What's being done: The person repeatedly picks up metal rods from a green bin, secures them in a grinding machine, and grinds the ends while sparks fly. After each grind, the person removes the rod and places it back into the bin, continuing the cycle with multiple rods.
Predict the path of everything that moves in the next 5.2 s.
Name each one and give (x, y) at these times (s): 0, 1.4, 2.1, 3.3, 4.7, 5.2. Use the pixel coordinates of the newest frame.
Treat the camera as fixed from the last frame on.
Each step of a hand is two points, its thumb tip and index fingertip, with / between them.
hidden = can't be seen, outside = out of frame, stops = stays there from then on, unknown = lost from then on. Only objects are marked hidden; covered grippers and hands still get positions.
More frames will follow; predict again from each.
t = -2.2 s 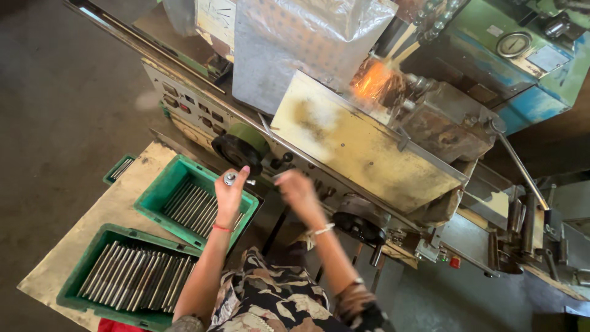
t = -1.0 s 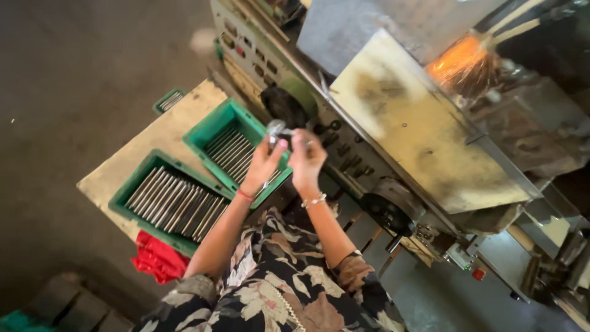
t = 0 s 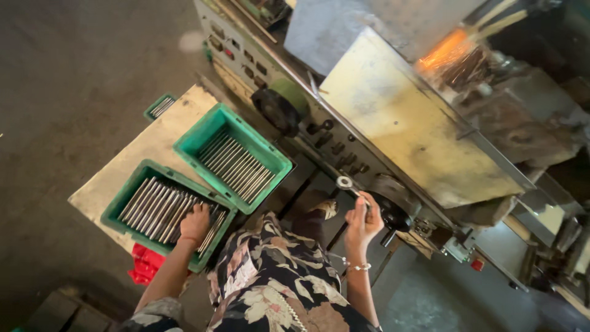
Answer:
steel rod: hidden (313, 165) (316, 161) (331, 191) (430, 78) (430, 77)
steel rod: hidden hidden hidden hidden (452, 44) (441, 56)
ring-shaped metal drive dog: (345, 183) (326, 154) (319, 157) (353, 170) (435, 48) (440, 51)
small metal wrench: (363, 199) (349, 169) (345, 175) (374, 199) hidden hidden
long steel tailstock lever: outside outside outside outside (575, 185) (576, 189)
left hand: (210, 211)/(206, 205) (324, 164)/(326, 147) (336, 169)/(330, 160) (371, 184)/(364, 182) (454, 44)/(446, 38) (457, 41)/(448, 35)
right hand: (362, 198)/(360, 193) (346, 169)/(344, 163) (344, 175)/(340, 181) (364, 206)/(360, 207) outside/(579, 231) outside/(581, 235)

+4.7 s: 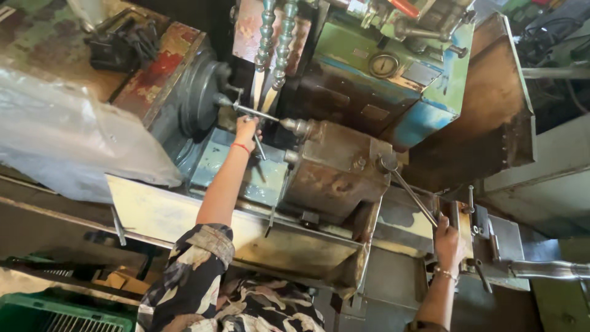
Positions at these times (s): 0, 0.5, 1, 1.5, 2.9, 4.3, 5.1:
steel rod: (259, 147) (259, 146) (255, 121) (259, 115) (251, 116) hidden hidden
steel rod: (258, 113) (255, 127) (248, 121) (249, 119) (119, 278) outside hidden
ring-shaped metal drive dog: (249, 120) (255, 120) (234, 108) (234, 107) (224, 106) hidden hidden
ring-shaped metal drive dog: (237, 104) (238, 113) (227, 113) (227, 113) (121, 277) (37, 325) (173, 328)
small metal wrench: hidden hidden hidden (445, 223) hidden outside outside
long steel tailstock lever: (414, 196) (416, 200) (417, 200) (414, 205) (423, 208) stops
left hand: (259, 114)/(251, 110) (260, 111)/(251, 107) (253, 108)/(238, 105) (252, 106)/(237, 104) (135, 273)/(111, 278) (67, 327)/(73, 329) outside
right hand: (443, 214)/(442, 230) (447, 218)/(445, 234) (452, 216)/(449, 230) (443, 229)/(440, 239) (277, 274)/(274, 267) outside/(51, 325) outside/(194, 330)

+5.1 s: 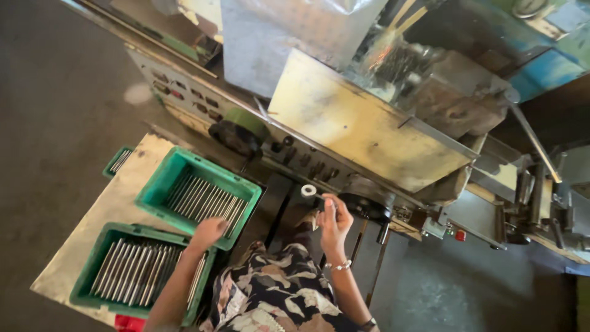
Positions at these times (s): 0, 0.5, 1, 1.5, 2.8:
steel rod: hidden hidden hidden (237, 194) (303, 254)
ring-shaped metal drive dog: (309, 191) (304, 199) (311, 205) (309, 208) (328, 237)
small metal wrench: (331, 204) (326, 211) (330, 216) (326, 221) (339, 255)
left hand: (231, 219)/(225, 222) (194, 261)/(197, 245) (191, 260)/(180, 250) (243, 195)/(244, 202) (336, 241)/(330, 242)
right hand: (329, 202)/(324, 197) (322, 209)/(318, 205) (327, 215)/(323, 210) (322, 218)/(320, 214) (336, 262)/(348, 261)

